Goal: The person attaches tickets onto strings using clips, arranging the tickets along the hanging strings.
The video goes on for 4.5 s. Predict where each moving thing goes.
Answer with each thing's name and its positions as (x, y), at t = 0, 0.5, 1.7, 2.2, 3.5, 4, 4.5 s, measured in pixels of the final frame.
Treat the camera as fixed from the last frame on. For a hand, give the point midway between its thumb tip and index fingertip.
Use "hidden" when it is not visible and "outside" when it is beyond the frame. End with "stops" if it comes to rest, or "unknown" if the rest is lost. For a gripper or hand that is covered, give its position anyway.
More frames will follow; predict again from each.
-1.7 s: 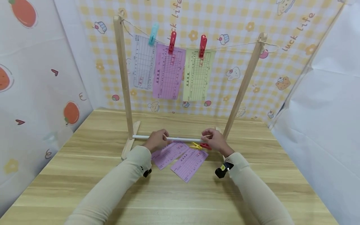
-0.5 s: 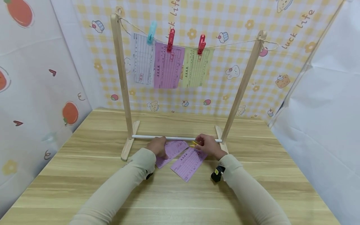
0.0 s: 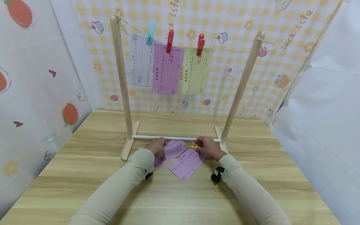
pink paper ticket: (169, 153) (168, 152) (174, 139) (177, 136) (197, 120) (202, 109) (205, 99)
yellow clip: (195, 146) (195, 145) (197, 142) (198, 142) (202, 139) (205, 135) (208, 132)
left hand: (163, 153) (164, 149) (174, 134) (178, 130) (195, 114) (198, 105) (201, 94)
right hand: (193, 148) (194, 148) (197, 146) (198, 145) (201, 142) (203, 138) (206, 132)

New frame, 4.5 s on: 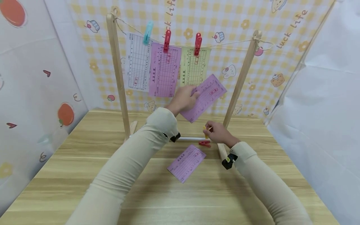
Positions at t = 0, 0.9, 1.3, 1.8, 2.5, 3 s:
pink paper ticket: (203, 98) (208, 84) (211, 79) (217, 76) stops
yellow clip: (206, 131) (212, 120) (215, 113) (220, 109) (232, 107) (228, 88)
left hand: (198, 93) (201, 79) (204, 74) (209, 71) stops
right hand: (204, 132) (210, 119) (213, 110) (217, 104) (226, 101) (226, 81)

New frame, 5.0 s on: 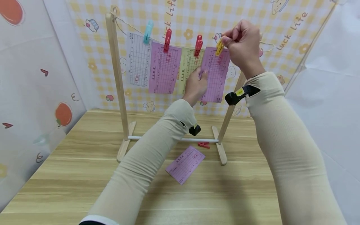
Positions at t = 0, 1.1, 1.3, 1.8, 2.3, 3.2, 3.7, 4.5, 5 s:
left hand: (206, 69) (204, 75) (203, 78) (199, 84) (190, 96) (183, 120) (186, 137) (187, 156) (184, 163)
right hand: (226, 35) (229, 37) (229, 42) (229, 59) (228, 73) (220, 102) (213, 121) (205, 139) (203, 143)

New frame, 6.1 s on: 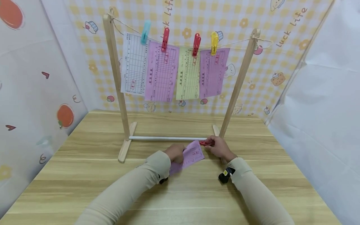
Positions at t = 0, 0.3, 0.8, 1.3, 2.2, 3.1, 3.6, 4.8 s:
pink paper ticket: (186, 157) (188, 151) (191, 143) (196, 137) (204, 123) (209, 112) (213, 104) (224, 91)
red clip: (206, 143) (209, 143) (208, 145) (207, 145) (210, 148) (211, 148) (216, 140) (222, 124)
left hand: (180, 160) (182, 156) (186, 148) (192, 141) (198, 128) (202, 117) (206, 109) (218, 96)
right hand: (204, 146) (205, 148) (205, 147) (206, 147) (204, 153) (208, 148) (212, 138) (219, 122)

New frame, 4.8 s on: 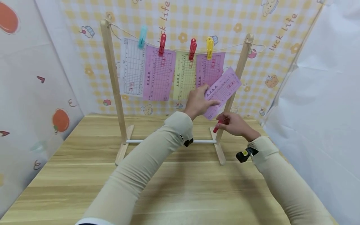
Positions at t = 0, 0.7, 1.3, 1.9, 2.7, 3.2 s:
pink paper ticket: (220, 93) (218, 86) (218, 78) (220, 77) (225, 75) (224, 74)
red clip: (219, 126) (221, 118) (226, 105) (231, 91) (241, 42) (239, 39)
left hand: (214, 98) (211, 92) (213, 85) (215, 83) (215, 77) (214, 76)
right hand: (216, 123) (218, 116) (224, 103) (230, 86) (250, 36) (247, 28)

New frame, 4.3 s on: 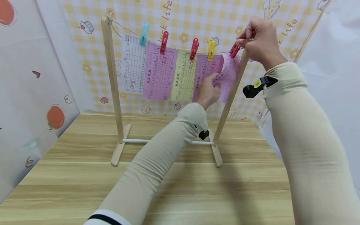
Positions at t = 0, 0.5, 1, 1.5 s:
right hand: (243, 39) (239, 41) (236, 37) (236, 36)

